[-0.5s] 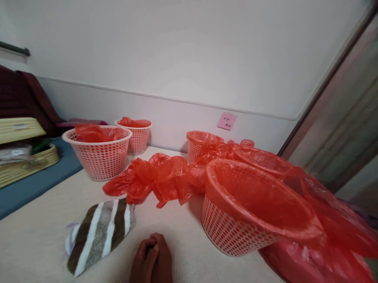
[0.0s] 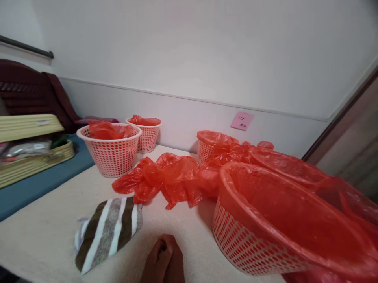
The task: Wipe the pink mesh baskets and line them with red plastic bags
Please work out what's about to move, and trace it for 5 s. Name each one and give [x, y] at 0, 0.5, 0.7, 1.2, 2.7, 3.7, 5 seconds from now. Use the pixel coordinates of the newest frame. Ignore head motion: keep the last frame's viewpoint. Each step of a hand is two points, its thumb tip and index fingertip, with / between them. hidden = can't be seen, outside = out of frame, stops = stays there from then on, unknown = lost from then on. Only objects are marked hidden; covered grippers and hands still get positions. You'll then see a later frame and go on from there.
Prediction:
left hand: [172, 249]/[172, 247] [164, 242]/[167, 240] [155, 236]/[162, 238] [170, 242]/[173, 242] [150, 246]/[151, 243] [153, 262]/[150, 255] [147, 256]/[148, 242]

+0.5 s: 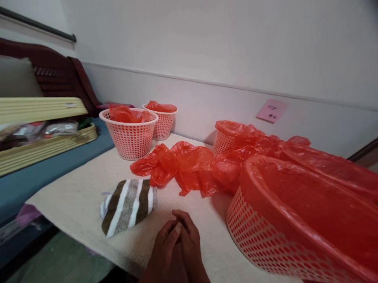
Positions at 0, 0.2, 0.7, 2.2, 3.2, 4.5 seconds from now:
left hand: [180, 225]/[183, 224] [171, 218]/[177, 221] [186, 226]/[187, 226] [166, 226]/[167, 224] [169, 241]/[167, 234] [163, 235]/[164, 222]
right hand: [178, 222]/[176, 213] [203, 210]/[190, 204] [207, 210]/[189, 206] [177, 211]/[162, 212] [179, 210]/[166, 211] [164, 212]/[160, 212]

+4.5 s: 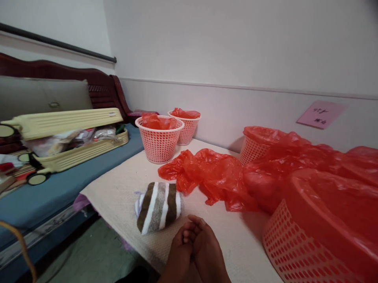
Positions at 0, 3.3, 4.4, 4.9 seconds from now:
flat red plastic bag: [219, 178] [226, 183] [223, 210] [220, 213]
left hand: [196, 243]/[196, 229] [212, 195]/[206, 201] [198, 220]/[200, 226] [198, 219]/[194, 228]
right hand: [197, 220]/[192, 218] [210, 217]/[204, 220] [188, 231]/[185, 220] unknown

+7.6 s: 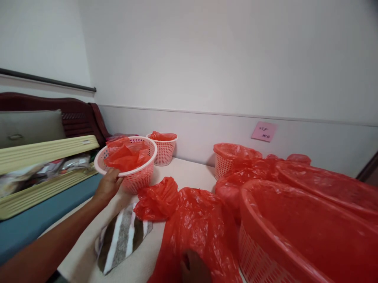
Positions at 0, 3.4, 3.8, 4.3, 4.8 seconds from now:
pink mesh basket: [129, 165] outside outside outside outside
filled red plastic bag: [125, 155] outside outside outside [197, 273]
left hand: [124, 175]/[122, 179] outside outside outside outside
right hand: [180, 254]/[183, 258] outside/[206, 253] [169, 252]/[176, 211] outside [240, 187]/[242, 182]

